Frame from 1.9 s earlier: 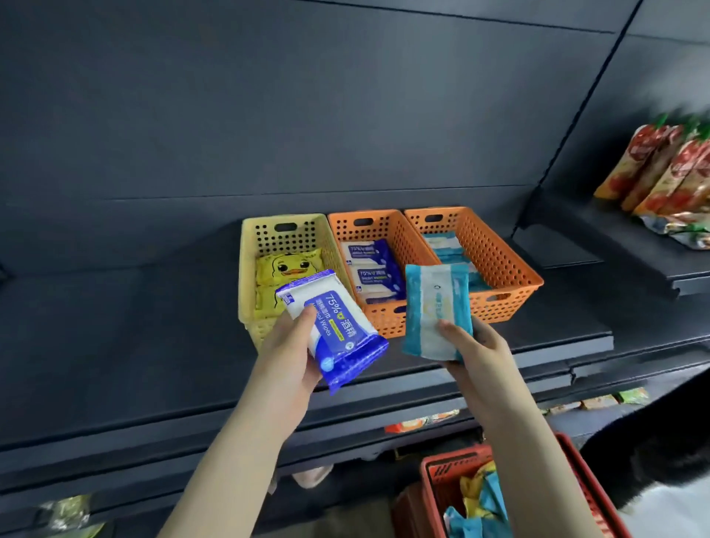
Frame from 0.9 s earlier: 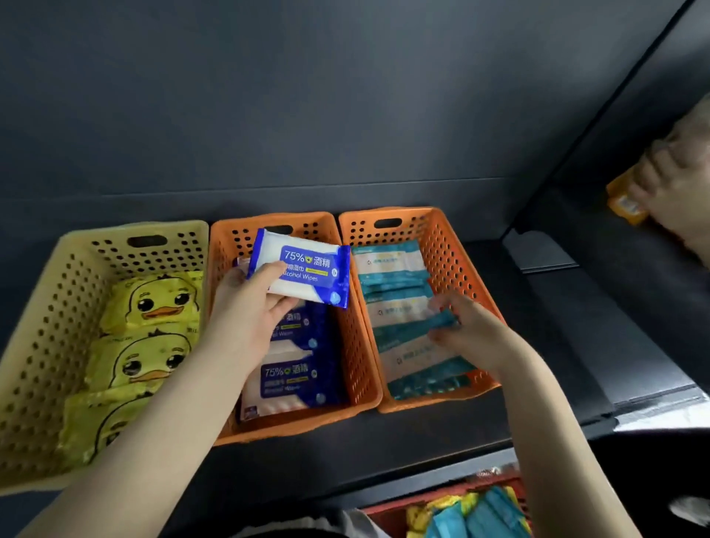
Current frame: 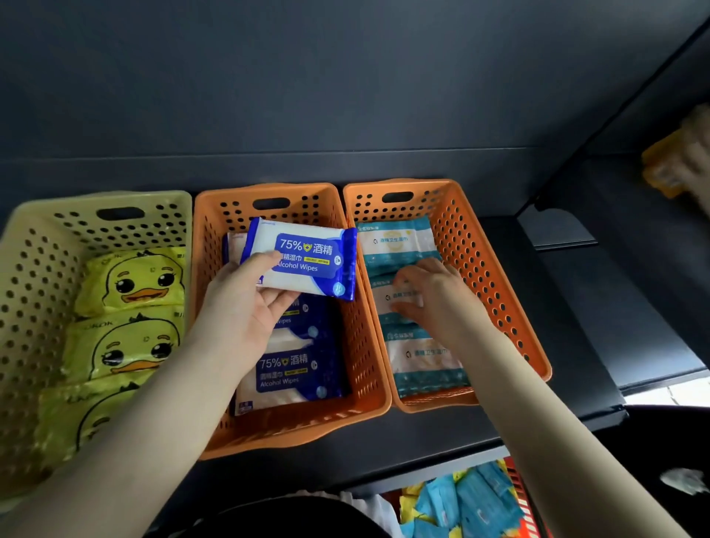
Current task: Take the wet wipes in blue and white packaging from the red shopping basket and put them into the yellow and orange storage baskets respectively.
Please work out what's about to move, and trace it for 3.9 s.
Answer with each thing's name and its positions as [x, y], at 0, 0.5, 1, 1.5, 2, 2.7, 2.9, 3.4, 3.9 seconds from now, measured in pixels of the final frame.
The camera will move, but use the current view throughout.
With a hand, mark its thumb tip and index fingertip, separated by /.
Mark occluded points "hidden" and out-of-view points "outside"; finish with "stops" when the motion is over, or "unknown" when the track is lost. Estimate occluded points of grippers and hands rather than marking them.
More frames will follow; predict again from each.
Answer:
blue and white alcohol wipes pack: [301, 258] [284, 248] [321, 238] [297, 346] [303, 368] [298, 350] [297, 353] [296, 364] [293, 367]
left hand: [280, 252]/[271, 243] [246, 254]/[235, 223] [192, 259]/[183, 215] [191, 264]/[192, 239] [191, 263]/[193, 240] [193, 268]/[189, 240] stops
right hand: [392, 304]/[393, 280] [391, 239]/[391, 244] [311, 224]/[332, 211] [277, 335]/[273, 307] [296, 355]/[294, 335] [271, 360]/[262, 318] [274, 362]/[267, 293] [273, 376]/[259, 322] [269, 382]/[253, 348]

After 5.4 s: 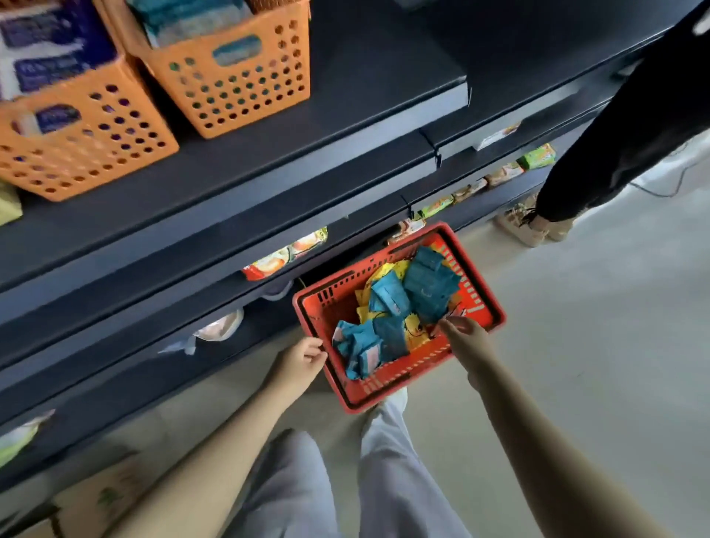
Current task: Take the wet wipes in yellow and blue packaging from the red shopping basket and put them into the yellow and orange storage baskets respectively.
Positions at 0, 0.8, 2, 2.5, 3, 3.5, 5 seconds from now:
yellow duck wipes pack: [374, 288] [383, 274] [392, 279] [382, 276] [381, 262] [24, 291] outside
teal and white wipes pack: [389, 295] [387, 294] [394, 299] [402, 300] [428, 249] [127, 197] outside
left hand: [324, 357]/[326, 348] [385, 276]/[375, 278] [385, 277]/[387, 278] [369, 277]/[369, 277] [333, 241]/[348, 232] outside outside
right hand: [438, 320]/[439, 322] [394, 292]/[410, 307] [398, 299]/[400, 317] [400, 309]/[406, 316] [438, 268]/[462, 234] [96, 245]/[156, 143] outside

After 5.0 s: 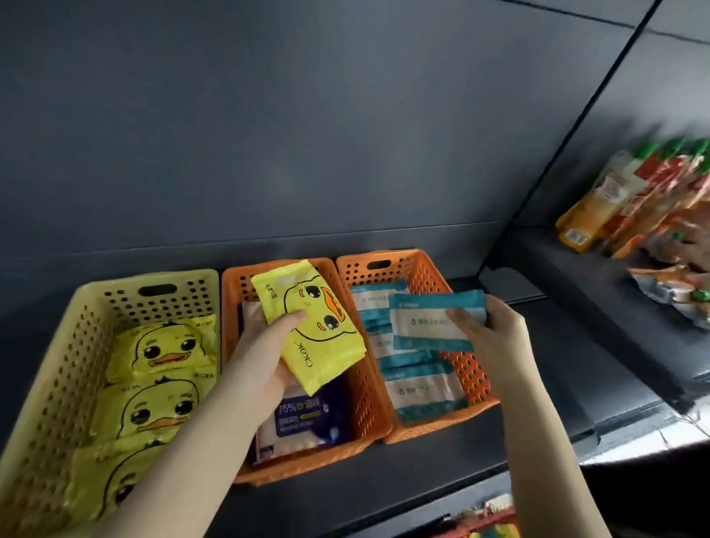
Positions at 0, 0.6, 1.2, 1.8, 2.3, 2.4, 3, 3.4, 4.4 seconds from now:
yellow duck wipes pack: [308, 325] [310, 315] [310, 320] [292, 324] [153, 342] [128, 348] [71, 385] [86, 329] [154, 396]
teal and white wipes pack: [437, 322] [398, 339] [388, 342] [405, 341] stops
left hand: [306, 312]/[300, 295] [303, 302]/[302, 288] [306, 306]/[303, 295] [292, 324]/[293, 314] [69, 301]/[114, 309] [24, 301]/[86, 304] outside/[37, 315] outside/[40, 271] [45, 329]/[74, 320]
right hand: [450, 312]/[452, 310] [397, 329]/[414, 302] [371, 338]/[376, 300] [352, 261]/[345, 266] [189, 297]/[186, 308] [178, 296]/[174, 311] [146, 334]/[109, 338] [141, 280]/[132, 318] [106, 393]/[132, 351]

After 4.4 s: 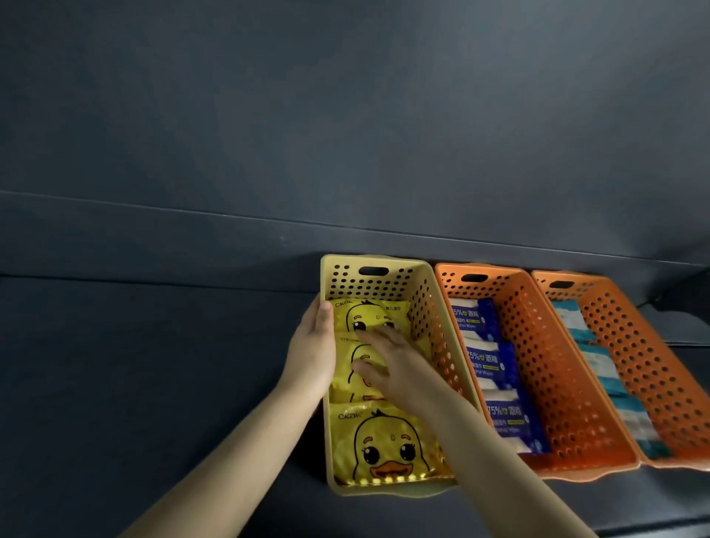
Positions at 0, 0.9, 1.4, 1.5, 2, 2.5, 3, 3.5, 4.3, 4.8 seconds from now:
left hand: [326, 295]/[323, 288] [335, 301]/[337, 294] outside outside outside outside outside outside outside outside
right hand: [350, 360]/[356, 325] [365, 359]/[365, 324] outside outside outside outside outside outside outside outside

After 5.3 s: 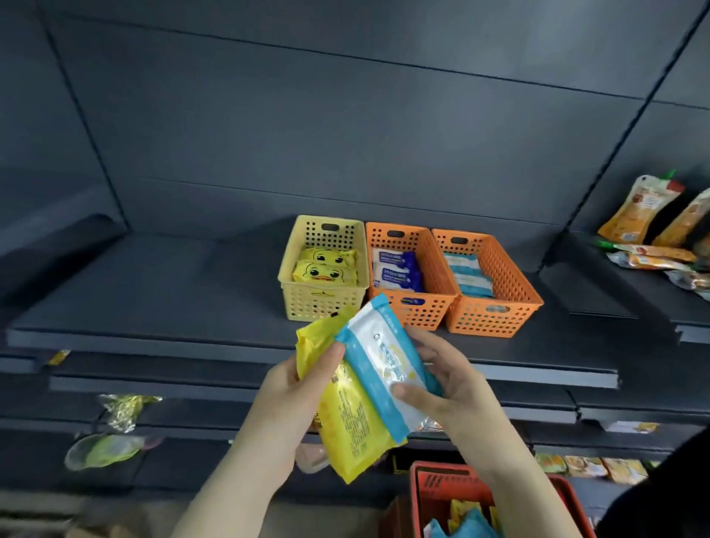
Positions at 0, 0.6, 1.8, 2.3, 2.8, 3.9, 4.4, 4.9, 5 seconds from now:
yellow duck wipes pack: [344, 399] [366, 311] [409, 245] [412, 229] [346, 223] [309, 230] [321, 223] [329, 203] [339, 211]
teal and white wipes pack: [387, 367] [408, 274] [476, 302] [472, 289] stops
left hand: [344, 344]/[350, 359] [360, 272]/[367, 278] [395, 227]/[397, 233] [381, 208]/[396, 218] [312, 203]/[324, 209] [285, 211]/[302, 209] [291, 212]/[305, 210] [297, 203]/[307, 200] [294, 206]/[302, 204]
right hand: [396, 394]/[399, 335] [427, 278]/[417, 271] [477, 302]/[490, 292] [440, 229]/[434, 233] [375, 222]/[363, 229] [350, 224]/[342, 230] [364, 215]/[359, 212] [349, 205]/[348, 210] [352, 203]/[349, 204]

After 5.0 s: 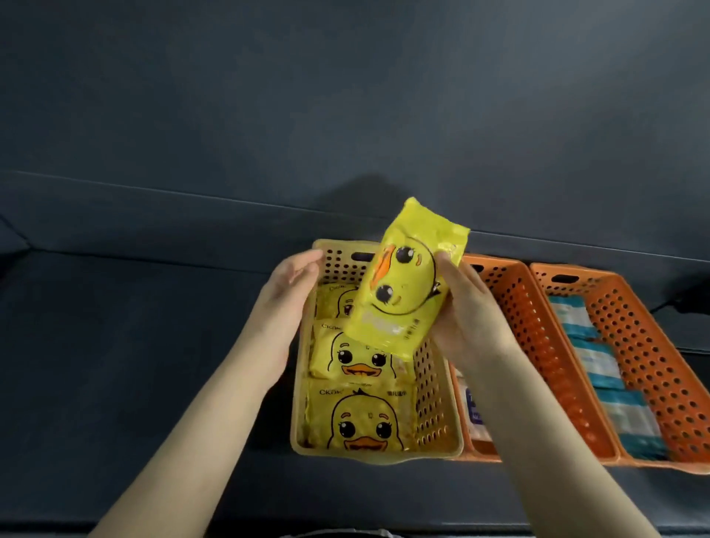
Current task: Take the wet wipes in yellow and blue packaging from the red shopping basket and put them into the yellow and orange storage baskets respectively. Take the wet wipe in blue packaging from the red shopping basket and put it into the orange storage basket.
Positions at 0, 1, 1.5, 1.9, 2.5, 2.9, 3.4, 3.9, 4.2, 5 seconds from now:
yellow duck wipes pack: [406, 278] [361, 415] [361, 414] [358, 415] [381, 488] hidden hidden hidden hidden hidden
left hand: [315, 262]/[329, 250] [309, 289]/[312, 283] [309, 288]/[313, 282] [309, 292]/[320, 285] [397, 477]/[401, 406] outside outside outside outside outside
right hand: [429, 257]/[415, 248] [325, 393]/[329, 387] [357, 395]/[346, 374] [347, 432]/[341, 390] outside outside outside outside outside outside

